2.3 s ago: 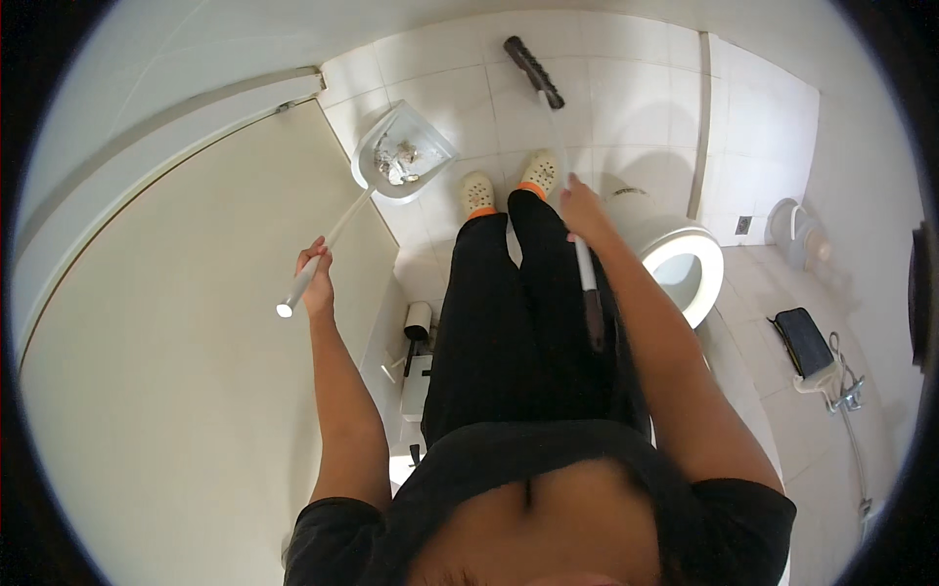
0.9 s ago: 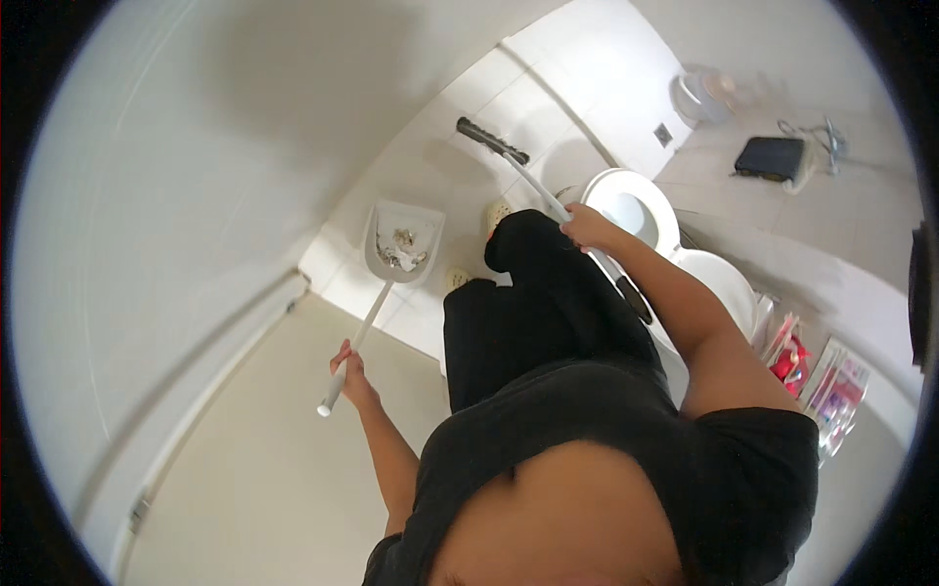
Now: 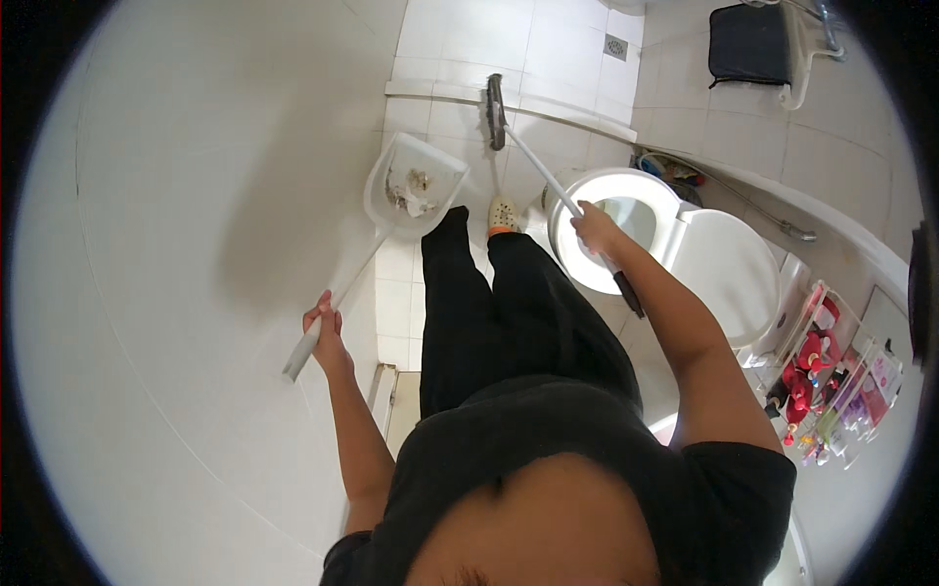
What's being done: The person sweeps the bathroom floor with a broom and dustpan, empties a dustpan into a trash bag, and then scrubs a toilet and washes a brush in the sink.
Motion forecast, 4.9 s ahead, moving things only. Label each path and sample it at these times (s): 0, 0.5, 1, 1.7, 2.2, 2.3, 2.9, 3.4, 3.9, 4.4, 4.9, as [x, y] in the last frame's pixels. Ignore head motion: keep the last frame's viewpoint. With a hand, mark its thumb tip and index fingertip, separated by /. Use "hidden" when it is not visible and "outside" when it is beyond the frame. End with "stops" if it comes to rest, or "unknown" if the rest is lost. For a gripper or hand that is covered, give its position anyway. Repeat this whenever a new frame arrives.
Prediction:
long-handled broom with black bristles: [506, 127] [425, 46] [507, 57] [516, 49] [493, 27] [530, 44] outside [594, 74] [609, 50] [616, 45] [637, 96]
white long-handled dustpan: [414, 188] [430, 146] [446, 106] [469, 59] [491, 35] [496, 33] [491, 41] [521, 42] [545, 57] [542, 59] [530, 59]
clump of paper scraps and dirt: [411, 192] [425, 151] [443, 108] [467, 63] [489, 37] [494, 36] [488, 43] [520, 44] [541, 56] [537, 59] [524, 58]
left hand: [325, 305]/[327, 311] [352, 289]/[351, 301] [359, 235]/[359, 244] [384, 150]/[382, 161] [421, 82]/[416, 93] [425, 75]/[420, 86] [433, 66]/[423, 81] [460, 66]/[447, 83] [472, 76]/[457, 88] [476, 71]/[462, 82] [463, 78]/[453, 88]
right hand: [570, 219]/[574, 204] [544, 123]/[531, 108] [632, 117]/[616, 103] [631, 111]/[615, 97] [602, 100]/[589, 89] [636, 119]/[623, 108] [538, 1]/[532, 1] [659, 168]/[653, 160] [634, 141]/[633, 133] [652, 133]/[648, 127] [694, 219]/[692, 204]

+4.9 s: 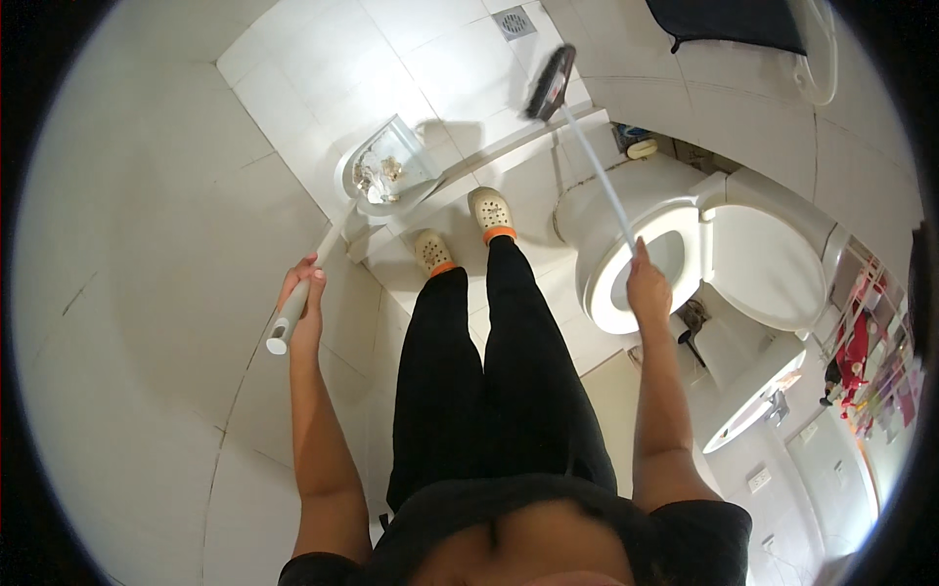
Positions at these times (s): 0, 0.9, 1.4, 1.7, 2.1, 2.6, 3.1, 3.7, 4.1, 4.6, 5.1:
long-handled broom with black bristles: [563, 105] [435, 181] [570, 97] [523, 119] [464, 152] [473, 146] [494, 143] [567, 114] [423, 183] [452, 174] [528, 39]
white long-handled dustpan: [386, 171] [378, 186] [376, 185] [377, 179] [372, 186] [373, 189] [373, 193] [370, 197] [365, 202] [367, 199] [384, 172]
clump of paper scraps and dirt: [379, 176] [373, 192] [371, 190] [372, 182] [367, 191] [371, 193] [369, 198] [366, 197] [363, 204] [365, 200] [380, 178]
left hand: [320, 270]/[320, 273] [343, 261]/[340, 263] [321, 270]/[320, 272] [325, 256]/[324, 258] [324, 264]/[321, 265] [325, 257]/[323, 258] [313, 263]/[313, 264] [308, 255]/[308, 258] [314, 262]/[313, 264] [315, 260]/[314, 264] [309, 264]/[308, 272]
right hand: [632, 263]/[636, 239] [488, 321]/[497, 287] [584, 182]/[592, 165] [539, 230]/[550, 201] [528, 287]/[538, 260] [511, 260]/[518, 230] [558, 274]/[566, 247] [589, 195]/[590, 190] [517, 284]/[517, 270] [498, 272]/[504, 258] [597, 164]/[599, 144]

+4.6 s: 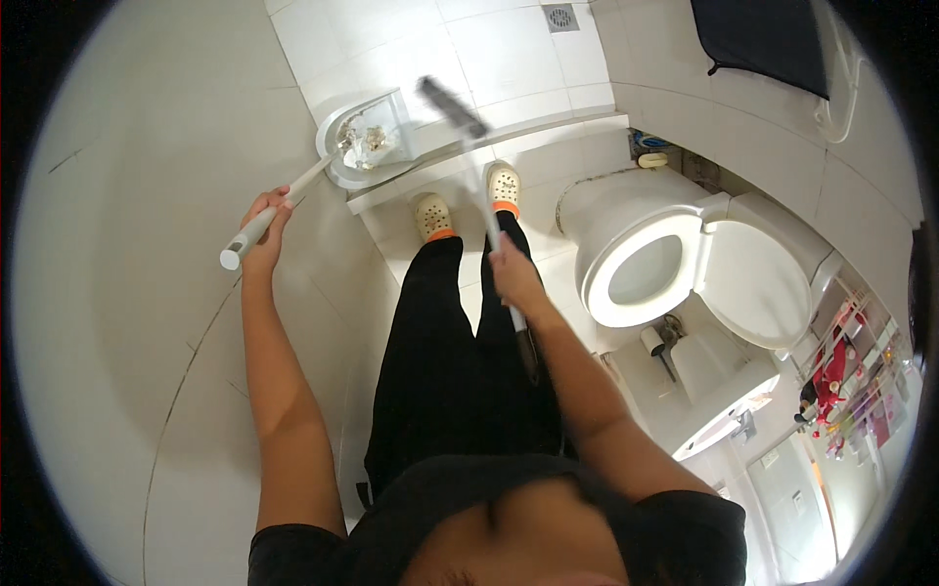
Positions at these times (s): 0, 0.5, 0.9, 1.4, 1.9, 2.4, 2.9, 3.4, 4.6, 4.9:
long-handled broom with black bristles: [464, 135] [584, 17] outside [598, 7] [607, 76] [544, 111] [599, 82] [448, 108] [663, 189] [640, 322]
white long-handled dustpan: [365, 141] [396, 111] [452, 74] [496, 52] [465, 77] [426, 105] [417, 102] [407, 115] [440, 55] [567, 272]
clump of paper scraps and dirt: [362, 142] [390, 117] [443, 76] [490, 53] [456, 82] [416, 111] [411, 111] [402, 119] [436, 56] [543, 287]
left hand: [287, 206]/[284, 211] [282, 206]/[278, 218] [308, 179]/[296, 198] [352, 139]/[337, 159] [319, 170]/[311, 187] [325, 173]/[319, 181] [324, 169]/[318, 176] [294, 177]/[293, 184] unknown
right hand: [498, 253]/[504, 238] [626, 157]/[628, 138] [661, 82]/[653, 66] [677, 117]/[670, 101] [663, 206]/[659, 191] [581, 232]/[572, 221] [624, 211]/[620, 188] [573, 271]/[560, 251] [669, 358]/[661, 327] [613, 442]/[616, 409]

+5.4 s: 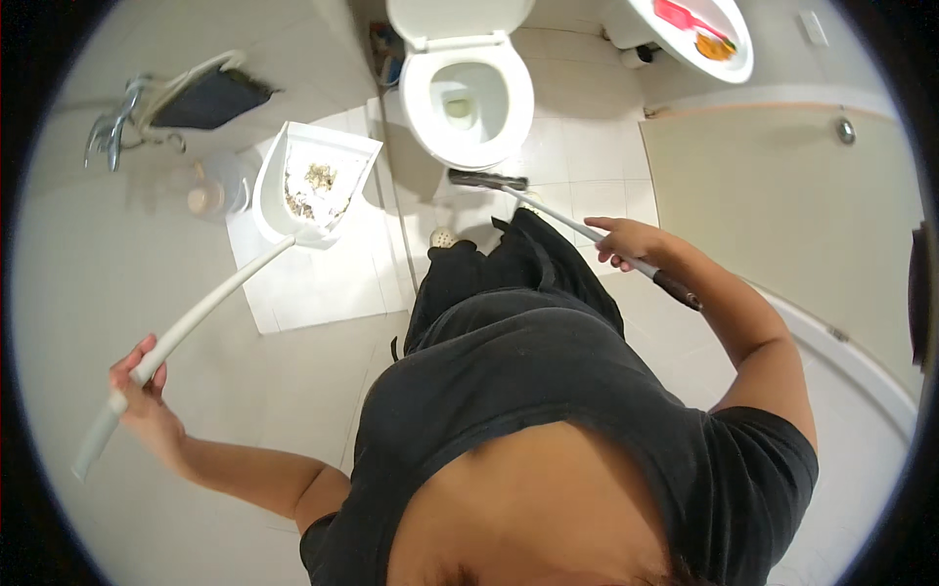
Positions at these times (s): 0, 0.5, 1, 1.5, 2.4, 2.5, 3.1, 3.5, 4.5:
long-handled broom with black bristles: [503, 188] [501, 270] [417, 319] [365, 377] [307, 423] [309, 416] [452, 320] [607, 306] [649, 261]
white long-handled dustpan: [312, 185] [283, 220] [227, 338] [258, 305] [367, 332] [389, 353] [551, 299] [654, 265] [695, 201]
cream door with silver knob: [785, 212] [785, 212] [785, 212] [623, 453] [428, 520] [554, 312] stops
clump of paper scraps and dirt: [312, 192] [288, 220] [324, 221] [357, 192] [412, 207] [430, 221] [510, 232] [590, 215] [655, 186]
left hand: [114, 367]/[135, 351] [101, 337]/[115, 318] [133, 308]/[147, 300] [196, 263]/[195, 249] [364, 310]/[349, 283] [387, 325]/[374, 294] [587, 236]/[572, 228] [672, 206]/[659, 201] [618, 143]/[618, 156]
right hand: [599, 246]/[586, 228] [561, 282]/[583, 276] [656, 435]/[740, 450] [543, 456]/[599, 462] [312, 454]/[317, 455] [315, 443]/[320, 444] [453, 366]/[446, 364] [592, 365]/[590, 355] [626, 341]/[620, 332]

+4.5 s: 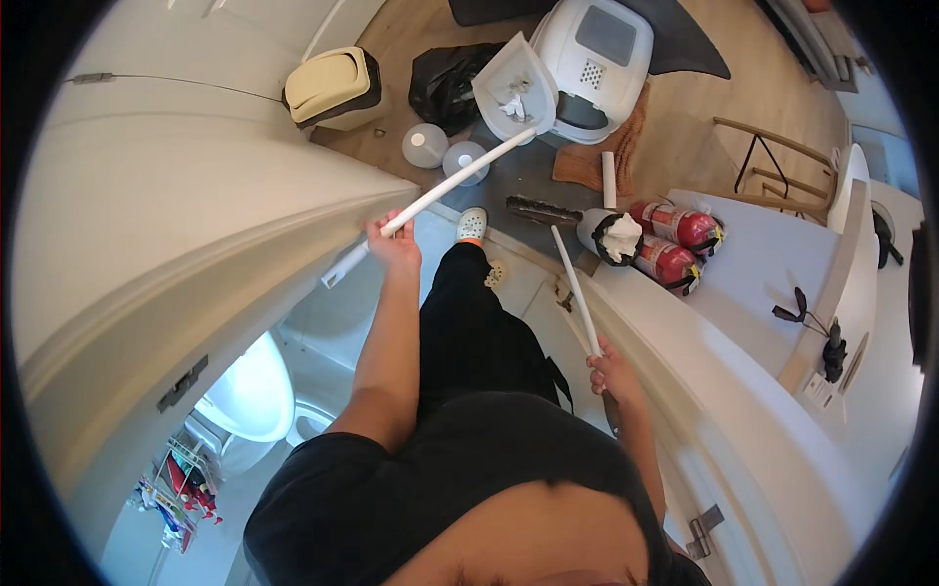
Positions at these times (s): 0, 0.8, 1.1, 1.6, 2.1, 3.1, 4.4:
long-handled broom with black bristles: [553, 226] [534, 206] [534, 181] [538, 199] [557, 197] [569, 180] [540, 56]
white long-handled dustpan: [516, 91] [493, 81] [487, 50] [509, 42] [517, 43] [409, 7] [416, 0]
clump of paper scraps and dirt: [515, 103] [489, 91] [477, 80] stops
left hand: [363, 220]/[380, 222] [389, 254]/[398, 252] [394, 231]/[404, 225] [398, 229]/[413, 216] [372, 201]/[394, 196] outside [565, 73]/[566, 76]
right hand: [591, 359]/[596, 336] [579, 350]/[592, 327] [579, 354]/[593, 328] [573, 364]/[588, 341] [584, 369]/[598, 345] [597, 385]/[608, 369] [692, 300]/[695, 278]

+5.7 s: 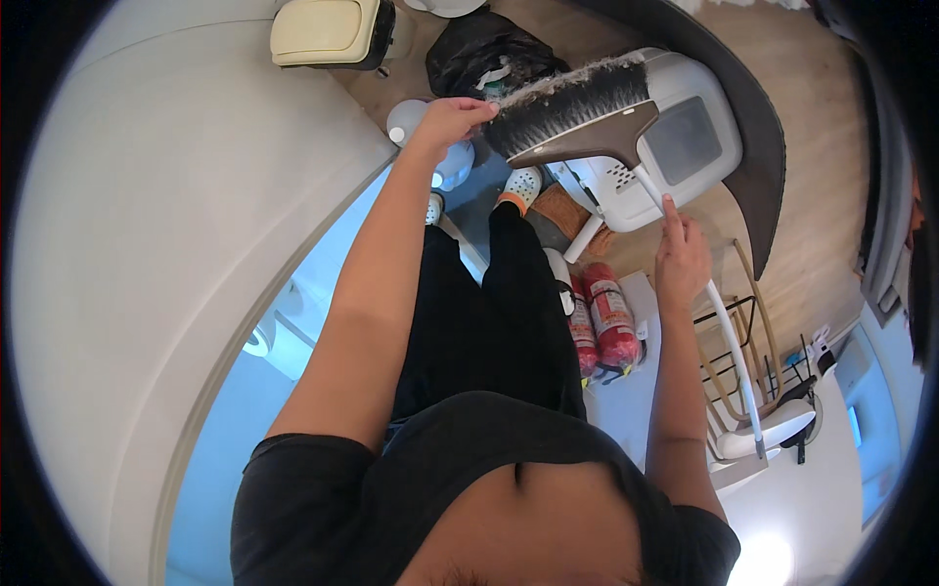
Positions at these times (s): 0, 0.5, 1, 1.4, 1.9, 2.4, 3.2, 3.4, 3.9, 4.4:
long-handled broom with black bristles: [616, 144] [624, 132] [619, 135] [611, 142] [589, 148] [587, 155] [584, 160] [579, 160] [610, 180] [606, 182]
gray clump of lint and hair: [536, 89] [518, 87] [523, 83] [510, 74] [515, 75] [530, 83] [549, 71] [562, 82] [495, 69] [524, 77]
left hand: [495, 106]/[489, 117] [501, 87]/[495, 88] [517, 83]/[506, 82] [514, 75]/[502, 73] [514, 78]/[504, 75] [532, 86]/[524, 83] [549, 74]/[542, 67] [566, 84]/[560, 78] [497, 65]/[484, 66] [521, 78]/[512, 75]
right hand: [670, 226]/[667, 197] [677, 213]/[674, 185] [677, 216]/[669, 185] [672, 217]/[660, 185] [660, 220]/[646, 187] [658, 226]/[642, 192] [650, 223]/[637, 192] [649, 220]/[632, 189] [661, 248]/[653, 217] [653, 250]/[648, 224]

